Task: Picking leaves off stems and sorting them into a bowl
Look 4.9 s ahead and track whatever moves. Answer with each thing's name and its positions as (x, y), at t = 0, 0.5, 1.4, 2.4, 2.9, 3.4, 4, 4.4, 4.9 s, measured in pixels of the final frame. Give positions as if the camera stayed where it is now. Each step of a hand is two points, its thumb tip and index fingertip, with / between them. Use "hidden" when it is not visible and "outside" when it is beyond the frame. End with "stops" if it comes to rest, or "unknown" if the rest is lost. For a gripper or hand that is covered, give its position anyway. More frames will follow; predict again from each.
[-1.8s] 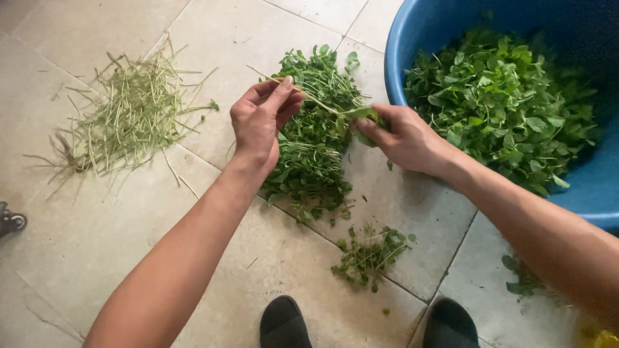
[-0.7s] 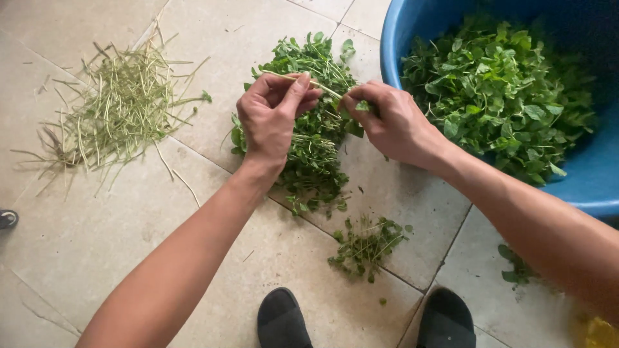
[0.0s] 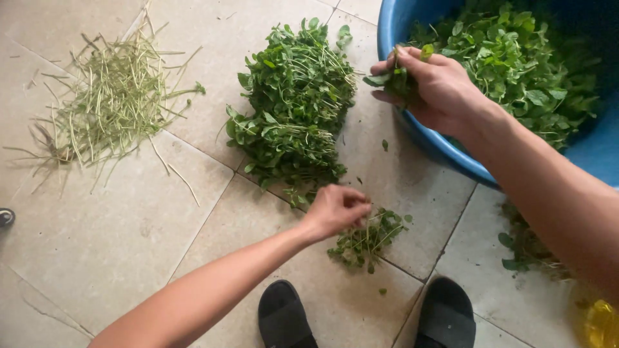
handful of green leaves: (399, 79) (400, 89) (368, 119) (380, 83) (371, 98) (375, 93) (363, 109) (362, 105) (381, 98)
leafy green sprig: hidden hidden (332, 123) (337, 86) (328, 91) (329, 94) (327, 106) (330, 99) (345, 132)
left hand: (367, 209)/(369, 206) (329, 197)/(325, 195) (324, 90)/(316, 87) (318, 63)/(312, 58) (319, 66)/(314, 61) (317, 70)/(307, 65) (317, 82)/(307, 81) (319, 83)/(312, 81) (343, 122)/(336, 118)
right hand: (403, 47)/(391, 56) (386, 68)/(374, 82) (336, 120)/(332, 118) (368, 83)/(364, 96) (342, 104)/(338, 103) (354, 76)/(355, 97) (338, 110)/(327, 103) (344, 114)/(340, 109) (365, 88)/(363, 96)

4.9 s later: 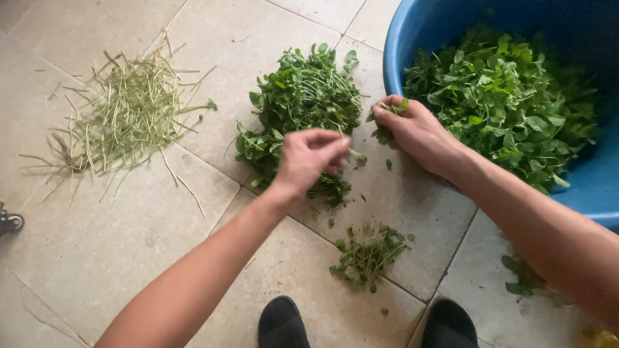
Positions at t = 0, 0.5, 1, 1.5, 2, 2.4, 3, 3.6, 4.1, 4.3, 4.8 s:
handful of green leaves: (387, 121) (392, 126) (386, 134) (379, 130) (344, 96) (382, 73) (393, 82) (392, 84) (374, 100) (377, 98) (390, 106)
leafy green sprig: hidden hidden (293, 130) (284, 97) (315, 94) hidden hidden hidden hidden hidden hidden
leafy green sprig: hidden hidden hidden hidden hidden hidden hidden (343, 78) (339, 86) (342, 93) hidden
left hand: (351, 142)/(344, 138) (327, 170)/(311, 170) (289, 109)/(293, 111) (290, 73)/(290, 77) (322, 82)/(317, 85) (307, 147)/(310, 144) (317, 122)/(309, 87) (336, 86)/(330, 92) (328, 76)/(326, 75) (331, 84)/(332, 82) (318, 188)/(319, 191)
right hand: (372, 111)/(370, 118) (373, 129)/(377, 128) (366, 130)/(358, 137) (352, 130)/(344, 134) (303, 106)/(306, 92) (341, 67)/(343, 68) (362, 71)/(355, 79) (356, 78)/(353, 82) (344, 99)/(338, 102) (360, 93)/(354, 105) (376, 93)/(375, 108)

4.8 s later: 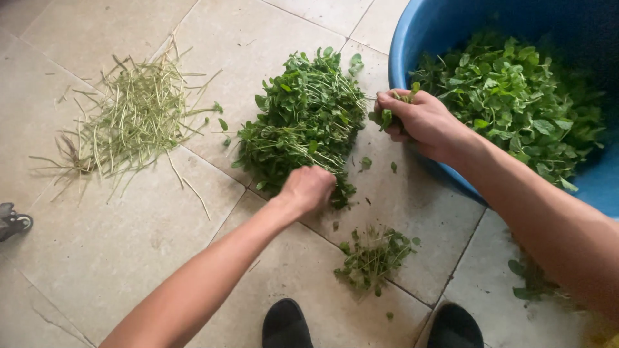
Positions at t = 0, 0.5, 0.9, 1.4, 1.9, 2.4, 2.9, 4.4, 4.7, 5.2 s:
handful of green leaves: (393, 109) (392, 110) (402, 97) (406, 91) (408, 92) (420, 92) (382, 114) (375, 112) (366, 115) (373, 104)
leafy green sprig: hidden (320, 152) (330, 98) (330, 83) (340, 108) (310, 113) (344, 122) (317, 89) (331, 101) (332, 110)
left hand: (321, 190)/(322, 193) (309, 143)/(310, 144) (308, 115)/(316, 108) (310, 102)/(313, 101) (331, 124)/(334, 119) (306, 118)/(303, 112) (337, 133)/(336, 126) (327, 93)/(315, 93) (336, 94)/(328, 96) (343, 110)/(341, 111)
right hand: (379, 96)/(378, 111) (374, 97)/(380, 115) (377, 85)/(370, 84) (390, 72)/(387, 76) (362, 80)/(362, 91) (388, 83)/(384, 101) (350, 121)/(350, 121) (348, 110)/(340, 101) (344, 114)/(339, 113) (352, 99)/(351, 105)

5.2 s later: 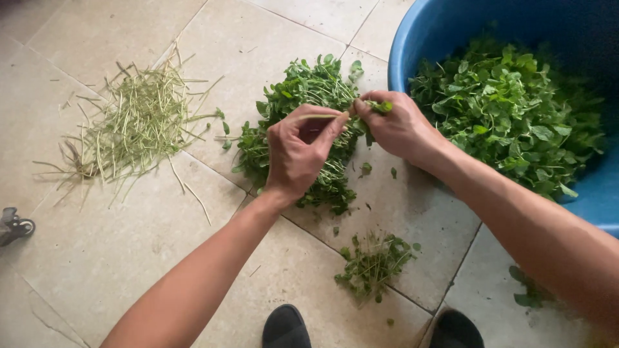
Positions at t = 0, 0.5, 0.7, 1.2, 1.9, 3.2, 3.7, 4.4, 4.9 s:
handful of green leaves: (374, 110) (401, 121) (409, 118) (392, 125) (365, 112) (369, 120) (362, 129) (365, 125) (381, 112)
leafy green sprig: hidden hidden (302, 149) (253, 89) (350, 148) (334, 134) (335, 136) (334, 120) (336, 109)
left hand: (344, 117)/(343, 117) (321, 179)/(319, 182) (300, 154)/(303, 143) (235, 43)/(234, 39) (330, 96)/(325, 91) (318, 79)/(308, 76) (328, 92)/(322, 88) (335, 100)/(325, 96) (325, 90)/(315, 88)
right hand: (353, 106)/(353, 111) (389, 96)/(385, 109) (385, 101)/(381, 110) (383, 83)/(357, 130) (339, 115)/(334, 111) (346, 127)/(338, 122) (345, 136)/(339, 129) (344, 131)/(337, 134) (355, 105)/(353, 109)

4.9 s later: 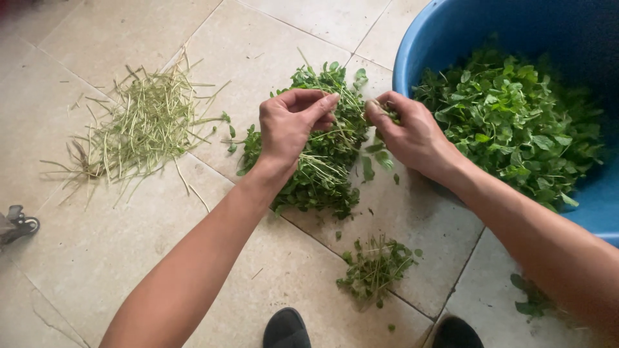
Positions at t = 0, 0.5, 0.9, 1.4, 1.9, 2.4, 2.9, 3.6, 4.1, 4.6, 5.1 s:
handful of green leaves: (387, 118) (385, 135) (396, 121) (380, 126) (404, 124) (410, 132) (386, 134) (382, 125) (376, 126) (394, 132) (385, 131)
leafy green sprig: (343, 114) (316, 106) (324, 98) (333, 101) (358, 168) hidden hidden hidden hidden hidden hidden
leafy green sprig: hidden hidden hidden hidden hidden (310, 157) (323, 131) (357, 130) (361, 135) (344, 120) (348, 107)
left hand: (334, 96)/(324, 93) (306, 79)/(296, 86) (309, 76)/(298, 83) (329, 85)/(319, 91) (374, 186)/(371, 180) (308, 157)/(310, 144) (316, 92)/(310, 87) (348, 104)/(338, 99) (346, 104)/(338, 103) (322, 87)/(311, 89) (335, 82)/(325, 84)
right hand: (363, 111)/(360, 115) (370, 137)/(363, 126) (378, 121)/(377, 124) (363, 122)/(358, 115) (401, 93)/(395, 103) (395, 104)/(390, 114) (361, 122)/(357, 121) (358, 117)/(355, 123) (353, 126)/(349, 128) (360, 126)/(354, 120) (359, 125)/(356, 128)

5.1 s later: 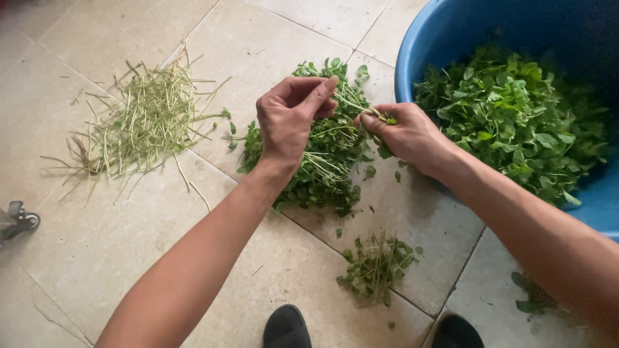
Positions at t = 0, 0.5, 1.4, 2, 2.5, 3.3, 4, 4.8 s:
handful of green leaves: (385, 128) (397, 130) (401, 135) (387, 120) (382, 117) (381, 113) (375, 144) (397, 115)
leafy green sprig: hidden hidden (279, 110) (348, 141) (355, 140) (372, 147) (340, 135) (330, 101)
left hand: (335, 78)/(325, 81) (375, 241)/(367, 223) (290, 79)/(289, 76) (337, 85)/(330, 83) (349, 91)/(342, 85) (347, 91)/(342, 82) (320, 78)/(312, 75) (341, 103)/(332, 98)
right hand: (359, 122)/(356, 125) (389, 101)/(388, 115) (373, 126)/(369, 128) (354, 102)/(351, 107) (352, 108)/(350, 116) (358, 108)/(350, 114) (343, 148)/(340, 152) (364, 95)/(362, 106)

